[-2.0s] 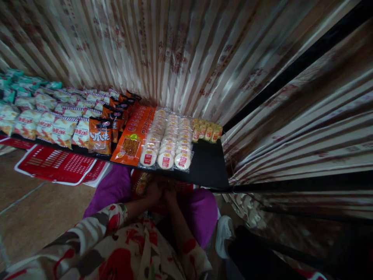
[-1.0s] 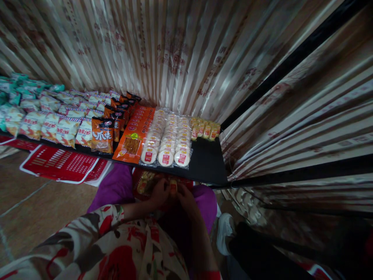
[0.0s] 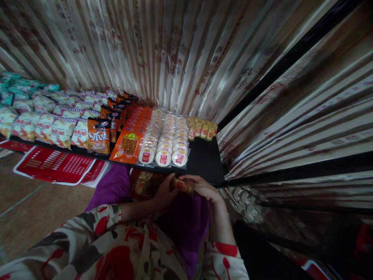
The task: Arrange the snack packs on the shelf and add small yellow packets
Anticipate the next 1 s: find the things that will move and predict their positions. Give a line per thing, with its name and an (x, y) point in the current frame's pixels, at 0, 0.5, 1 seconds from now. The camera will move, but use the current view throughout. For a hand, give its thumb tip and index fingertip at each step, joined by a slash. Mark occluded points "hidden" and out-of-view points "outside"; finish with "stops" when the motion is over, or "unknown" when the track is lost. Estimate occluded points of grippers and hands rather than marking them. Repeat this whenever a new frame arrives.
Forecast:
small yellow snack packet: (182, 186) (182, 177) (181, 173)
left hand: (177, 189)/(176, 175) (178, 183)/(176, 179) (177, 181)/(175, 177)
right hand: (184, 184)/(179, 181) (184, 171)/(182, 167) (181, 174)/(182, 165)

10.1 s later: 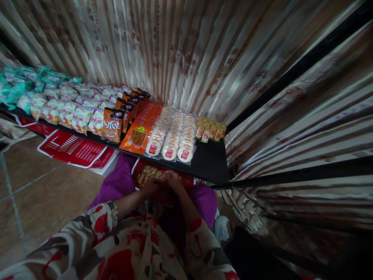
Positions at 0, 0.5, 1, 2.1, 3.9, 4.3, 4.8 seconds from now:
small yellow snack packet: hidden (168, 178) (178, 177) (210, 164) hidden (216, 137) (215, 137)
left hand: (158, 188)/(161, 188) (164, 189)/(168, 185) (172, 187)/(176, 182) (207, 170)/(205, 170) unknown
right hand: (164, 176)/(164, 175) (168, 177)/(168, 172) (179, 183)/(179, 177) (211, 169)/(211, 167) unknown

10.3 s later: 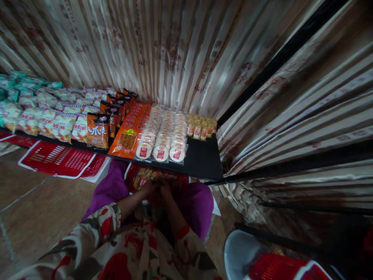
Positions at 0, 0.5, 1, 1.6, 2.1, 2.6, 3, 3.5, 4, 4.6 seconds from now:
small yellow snack packet: hidden hidden hidden (153, 190) (156, 191) (164, 191) (175, 184) (193, 175) (202, 166) (208, 159)

